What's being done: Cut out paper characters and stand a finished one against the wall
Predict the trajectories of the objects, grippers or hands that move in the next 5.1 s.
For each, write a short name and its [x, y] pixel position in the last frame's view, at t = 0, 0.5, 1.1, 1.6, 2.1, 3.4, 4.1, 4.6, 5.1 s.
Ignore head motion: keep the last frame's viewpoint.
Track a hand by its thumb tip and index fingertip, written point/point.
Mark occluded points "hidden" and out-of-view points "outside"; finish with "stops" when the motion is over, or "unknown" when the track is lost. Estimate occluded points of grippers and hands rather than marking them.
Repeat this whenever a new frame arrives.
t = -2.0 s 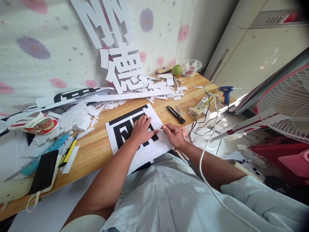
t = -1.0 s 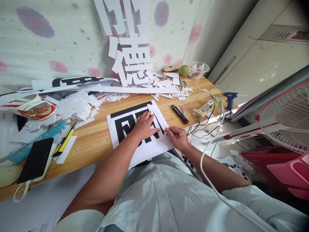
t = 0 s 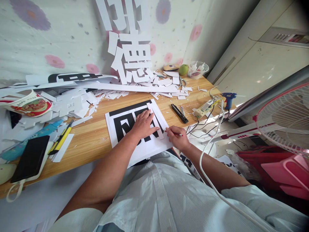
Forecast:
pen-style craft knife: [174, 133] [174, 134] [175, 134] [175, 135] [174, 136] hidden [172, 139] [167, 141] [168, 141]

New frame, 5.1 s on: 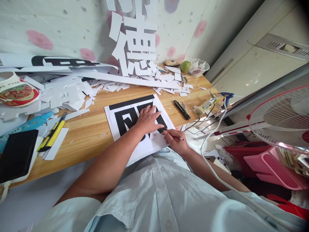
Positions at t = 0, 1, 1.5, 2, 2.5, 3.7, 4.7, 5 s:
pen-style craft knife: [174, 137] [173, 136] [174, 136] [175, 136] [176, 135] [178, 134] [181, 131] [176, 130]
right hand: [164, 131]/[165, 139] [164, 131]/[164, 138] [164, 131]/[164, 138] [165, 130]/[165, 138] [167, 129]/[167, 137] [170, 127]/[169, 135] [173, 122]/[171, 130] [169, 125]/[167, 127]

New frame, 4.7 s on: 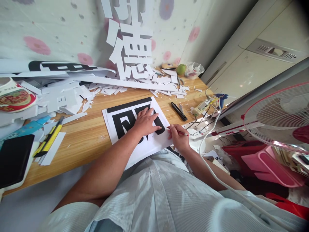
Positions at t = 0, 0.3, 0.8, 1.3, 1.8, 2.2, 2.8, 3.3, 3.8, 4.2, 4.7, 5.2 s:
pen-style craft knife: [178, 132] [174, 131] [170, 132] [171, 131] [166, 129] [166, 129] [166, 130] [166, 130] [167, 130] [167, 130] [168, 130] [169, 131]
left hand: [161, 127]/[158, 114] [160, 127]/[158, 114] [155, 128]/[152, 115] [149, 130]/[146, 117] stops
right hand: [170, 124]/[169, 131] [167, 127]/[164, 129] [165, 129]/[163, 131] [165, 128]/[163, 129] [155, 127]/[157, 132] [155, 127]/[157, 133] [155, 128]/[158, 135] [156, 128]/[159, 135] [156, 128]/[159, 135] [157, 128]/[158, 134] [158, 129]/[160, 135] [159, 130]/[161, 136]

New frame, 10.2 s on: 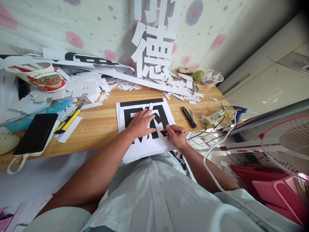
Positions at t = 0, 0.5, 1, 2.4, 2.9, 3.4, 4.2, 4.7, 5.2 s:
pen-style craft knife: [175, 131] [176, 131] [176, 130] [173, 125] [173, 125] [174, 125] [175, 126] stops
right hand: [166, 125]/[166, 132] [166, 124]/[167, 132] [167, 123]/[167, 131] [164, 119]/[164, 125] [164, 119]/[164, 125] [164, 119]/[165, 126] [165, 121]/[166, 128] stops

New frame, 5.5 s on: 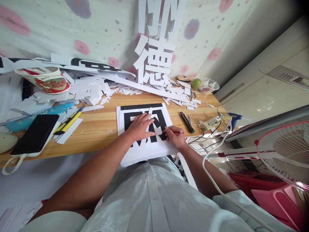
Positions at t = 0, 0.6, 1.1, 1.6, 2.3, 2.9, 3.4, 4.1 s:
pen-style craft knife: [174, 132] [174, 132] [174, 133] [174, 134] [171, 134] [173, 134] [174, 133] [173, 125]
right hand: [165, 126]/[165, 133] [165, 128]/[165, 134] [165, 128]/[165, 134] [164, 128]/[165, 135] [161, 130]/[163, 138] [163, 129]/[165, 136] [165, 127]/[166, 134] [164, 118]/[164, 123]

